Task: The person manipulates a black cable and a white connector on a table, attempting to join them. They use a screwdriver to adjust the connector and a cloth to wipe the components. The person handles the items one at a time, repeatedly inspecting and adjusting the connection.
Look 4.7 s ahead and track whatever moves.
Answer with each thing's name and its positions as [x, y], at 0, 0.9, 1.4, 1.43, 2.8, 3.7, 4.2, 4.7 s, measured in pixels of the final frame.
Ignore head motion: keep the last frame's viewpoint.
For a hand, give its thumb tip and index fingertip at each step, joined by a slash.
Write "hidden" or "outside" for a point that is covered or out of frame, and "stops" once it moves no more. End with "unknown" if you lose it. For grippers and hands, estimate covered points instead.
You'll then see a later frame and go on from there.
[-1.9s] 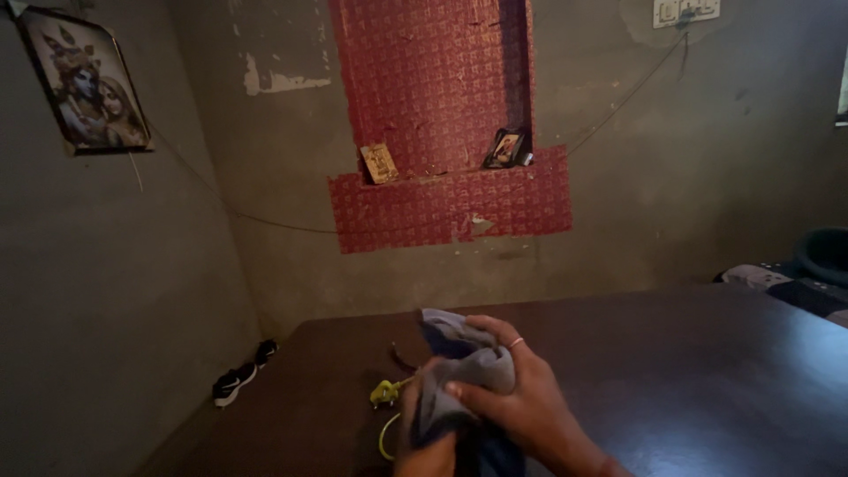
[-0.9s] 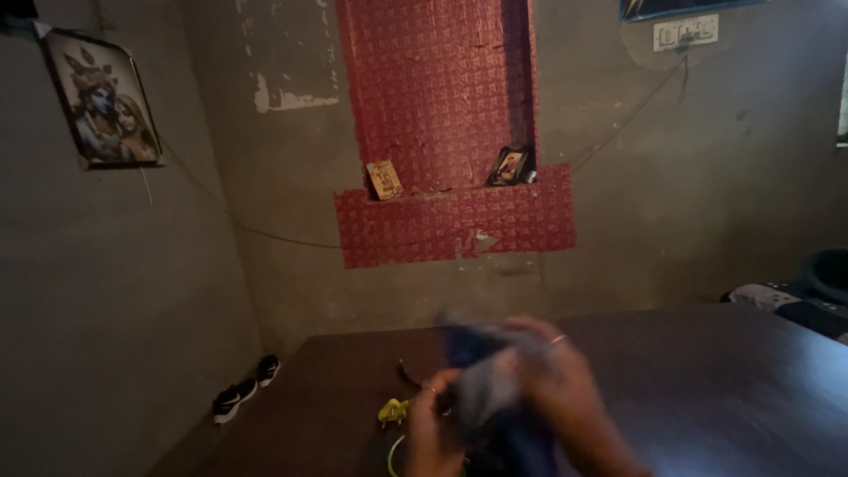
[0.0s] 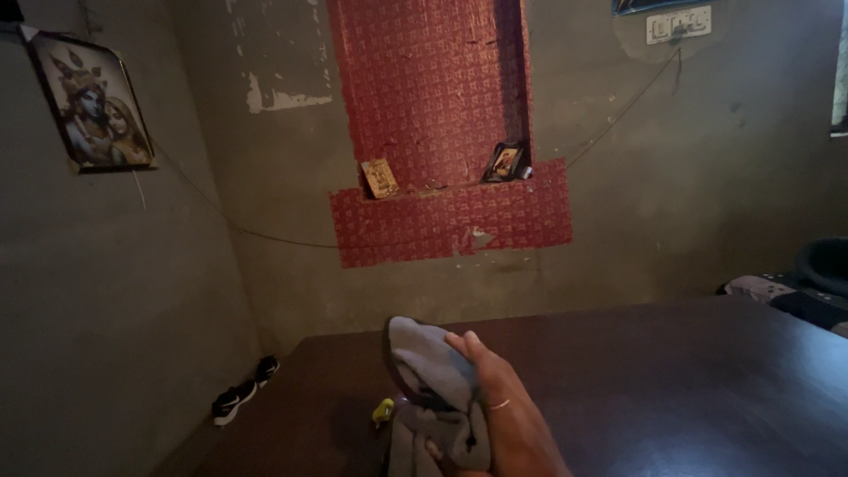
grey and blue cloth: [435, 395] [482, 426] [586, 380] [594, 367] [576, 402] [605, 438] [610, 433] [610, 433]
coiled black cable with white connector: hidden [440, 438] outside outside hidden hidden hidden hidden
black cable with red connectors: hidden hidden [519, 365] [519, 365] [519, 365] [456, 427] [476, 397] [525, 445]
left hand: [461, 403]/[461, 383] [453, 443]/[450, 408] outside/[446, 469] outside/[440, 470] [360, 464]/[376, 438] [442, 409]/[441, 401] [451, 369]/[454, 370] [505, 445]/[503, 441]
right hand: [432, 441]/[462, 333] [491, 372]/[476, 353] [582, 341]/[600, 322] [586, 335]/[605, 316] [604, 380]/[637, 362] [541, 456]/[549, 410] [543, 437]/[545, 403] [526, 452]/[531, 434]

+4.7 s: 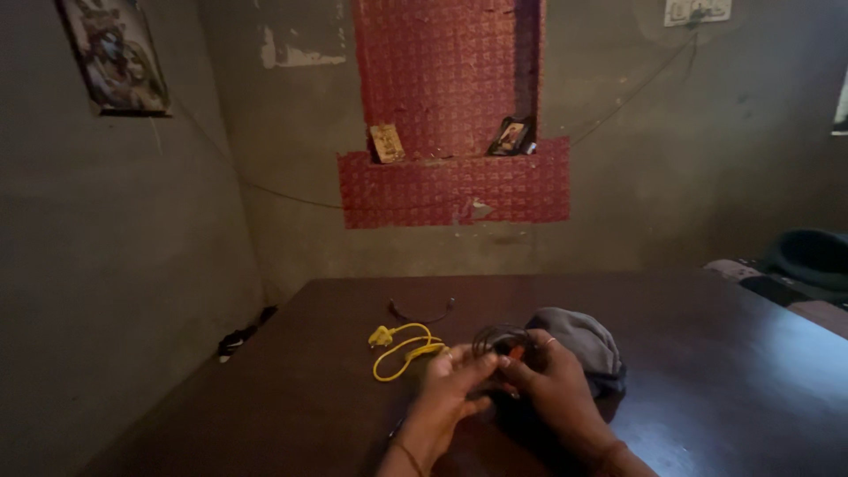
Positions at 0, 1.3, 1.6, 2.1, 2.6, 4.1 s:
left hand: [487, 354]/[486, 354] [499, 358]/[493, 359] [504, 363]/[501, 362] [491, 351]/[489, 352] [503, 375]/[495, 358] [490, 363]/[490, 360]
right hand: [504, 361]/[510, 351] [524, 358]/[518, 357] [527, 359]/[525, 358] [532, 347]/[530, 354] [530, 352]/[525, 361] [499, 381]/[504, 371]

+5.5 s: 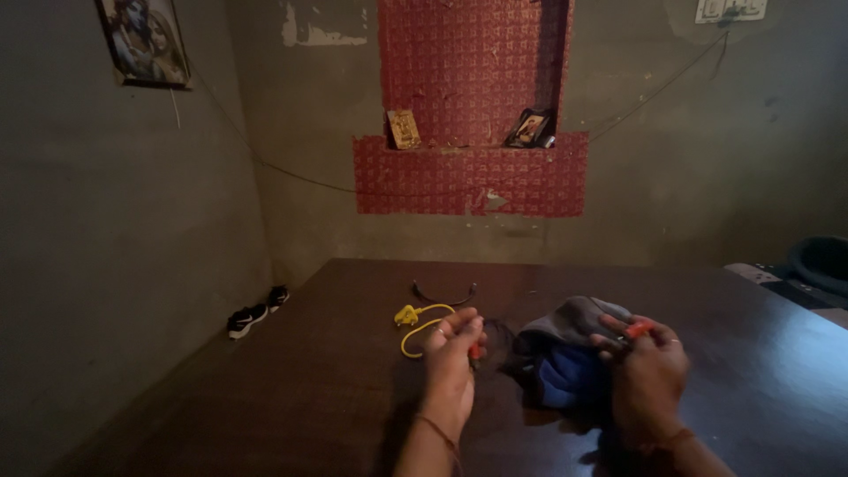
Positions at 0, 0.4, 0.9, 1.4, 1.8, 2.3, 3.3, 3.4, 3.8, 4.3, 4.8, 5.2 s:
grey and blue cloth: [572, 352] [579, 356] [602, 343] stops
black cable with red connectors: [497, 342] [463, 333] [516, 341] [523, 341] [526, 345] [527, 346] [530, 358] [532, 355] [537, 355] [537, 350] [525, 349] [496, 333]
left hand: [481, 323]/[474, 313] [454, 318]/[446, 304] [504, 348]/[502, 315] [516, 349]/[510, 314] [517, 354]/[516, 318] [521, 356]/[524, 335] [525, 374]/[523, 350] [525, 374]/[523, 352] [529, 367]/[524, 337] [532, 341]/[519, 336] [513, 338]/[516, 311] [480, 325]/[479, 319]
right hand: [638, 326]/[638, 316] [614, 329]/[639, 301] [518, 364]/[538, 308] [517, 376]/[528, 314] [534, 361]/[534, 328] [536, 351]/[544, 331] [543, 348]/[546, 328] [546, 347]/[545, 329] [554, 342]/[555, 328] [546, 349]/[549, 339] [532, 356]/[535, 343] [498, 316]/[494, 319]

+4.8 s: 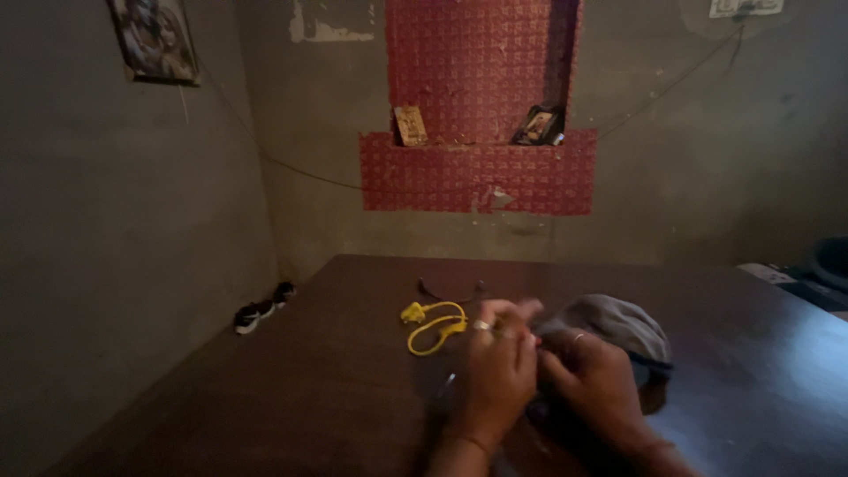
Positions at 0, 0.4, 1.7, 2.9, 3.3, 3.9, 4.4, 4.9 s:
black cable with red connectors: [537, 344] [507, 328] [514, 321] [525, 326] [524, 331] [567, 332] [603, 291] [536, 353]
left hand: [525, 333]/[528, 306] [491, 319]/[490, 314] [495, 332]/[499, 320] [497, 331]/[495, 313] [493, 319]/[498, 306] [577, 382]/[555, 331] [393, 307]/[375, 295] [399, 315]/[356, 304]
right hand: [543, 352]/[546, 339] [509, 311]/[505, 314] [517, 320]/[506, 287] [572, 267]/[551, 286] [569, 281]/[542, 298] [591, 274]/[563, 277] [625, 271]/[596, 271] [643, 260]/[637, 263]

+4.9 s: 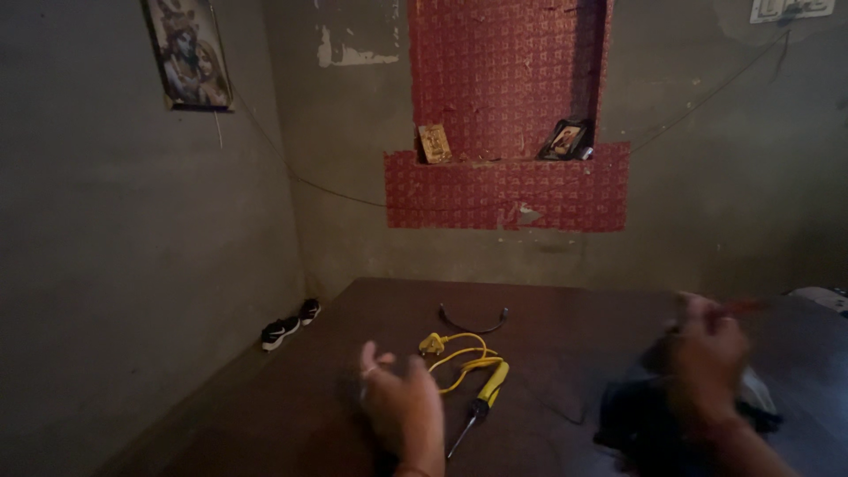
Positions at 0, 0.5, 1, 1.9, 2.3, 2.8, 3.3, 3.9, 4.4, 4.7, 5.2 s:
black cable with red connectors: [563, 404] [519, 385] [532, 372] [511, 361] [500, 357] [506, 363] [516, 360] [528, 387] [537, 385] [478, 390] [515, 372]
left hand: [413, 357]/[369, 342] [468, 364]/[423, 337] [547, 378]/[529, 366] [500, 349]/[492, 353] [487, 343]/[477, 345] [492, 356]/[485, 354] [497, 349]/[485, 341] [516, 356]/[500, 343] [524, 365]/[535, 378] [437, 341]/[460, 350] [494, 352]/[501, 354]
right hand: [687, 301]/[680, 304] [544, 370]/[532, 346] [544, 368]/[548, 362] [529, 368]/[521, 349] [516, 392]/[509, 391] [538, 356]/[535, 352] [533, 353]/[527, 373] [534, 368]/[542, 389] [535, 394]/[538, 355] [515, 434]/[503, 396] [531, 404]/[531, 389]

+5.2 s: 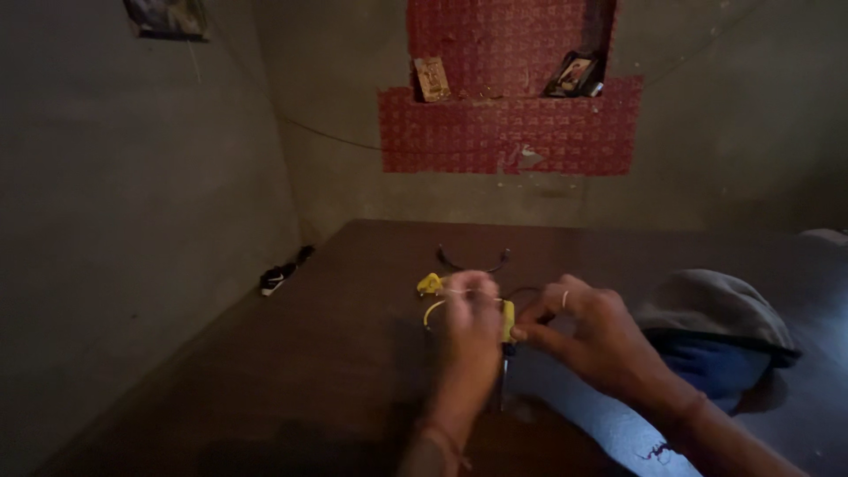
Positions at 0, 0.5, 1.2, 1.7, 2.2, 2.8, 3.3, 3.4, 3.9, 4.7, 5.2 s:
black cable with red connectors: [510, 307] [522, 311] [490, 309] [446, 315] [515, 317] [480, 323] [540, 341] [539, 337] [487, 323] [453, 313] [496, 332]
left hand: [489, 288]/[495, 291] [508, 297]/[518, 333] [505, 278]/[515, 287] [397, 267]/[406, 283] [533, 304]/[524, 318] [423, 259]/[441, 281] [546, 356]/[529, 351] [543, 336]/[534, 334] [474, 278]/[481, 303] [411, 274]/[430, 287] [518, 312]/[515, 334]
right hand: [526, 338]/[526, 324] [540, 318]/[550, 304] [515, 339]/[507, 322] [526, 323]/[528, 306] [542, 297]/[558, 313] [511, 327]/[513, 330] [543, 305]/[539, 299] [543, 303]/[538, 303] [517, 312]/[511, 315] [496, 361]/[504, 364] [520, 322]/[528, 323]

